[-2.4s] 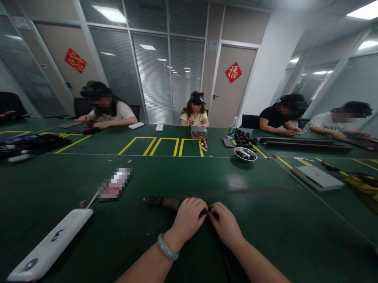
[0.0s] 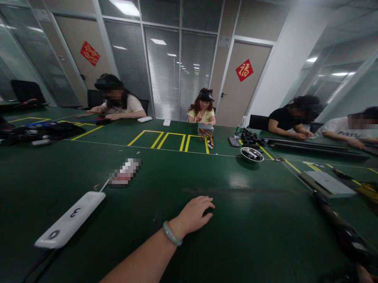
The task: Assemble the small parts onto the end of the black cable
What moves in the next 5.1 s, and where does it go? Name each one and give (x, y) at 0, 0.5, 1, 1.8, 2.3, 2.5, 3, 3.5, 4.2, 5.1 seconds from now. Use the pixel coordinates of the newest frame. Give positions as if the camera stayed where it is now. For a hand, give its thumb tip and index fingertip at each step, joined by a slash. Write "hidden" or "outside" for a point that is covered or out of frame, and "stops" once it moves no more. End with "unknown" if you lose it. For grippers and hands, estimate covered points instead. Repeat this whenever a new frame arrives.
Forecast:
black electric screwdriver with cable: hidden hidden (319, 211) (319, 211) (288, 206) (282, 205) (273, 203) (184, 206) (189, 205) (185, 216)
left hand: (183, 217)/(187, 209) (183, 217)/(186, 209) (183, 215)/(187, 206) (184, 215)/(187, 201) (184, 215)/(187, 201) unknown

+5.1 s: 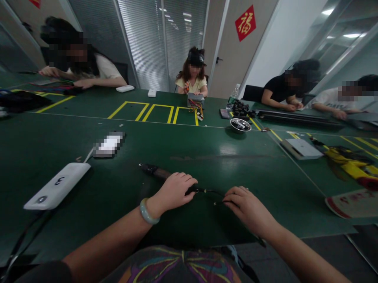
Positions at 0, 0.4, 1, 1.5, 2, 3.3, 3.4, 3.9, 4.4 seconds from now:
black electric screwdriver with cable: (167, 176) (168, 175) (167, 164) stops
left hand: (167, 192)/(169, 184) (169, 186)/(170, 180) (168, 178)/(169, 172) (166, 179)/(168, 174) (165, 177)/(167, 173) stops
right hand: (199, 203)/(195, 203) (177, 178)/(175, 179) (177, 181)/(174, 181) (177, 174)/(177, 176) (175, 178)/(174, 180) (176, 169)/(176, 169) (176, 172)/(176, 172) (173, 178)/(173, 179) (173, 177)/(173, 178)

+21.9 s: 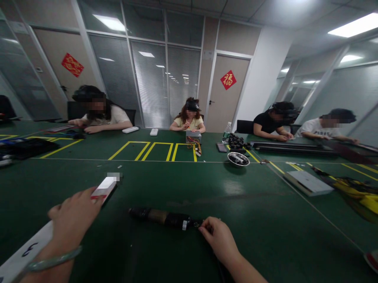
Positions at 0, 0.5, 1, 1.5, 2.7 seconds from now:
left hand: (85, 195)/(81, 188) (167, 234)/(171, 221) (162, 229)/(166, 228) (163, 229)/(166, 228) (162, 228)/(167, 221)

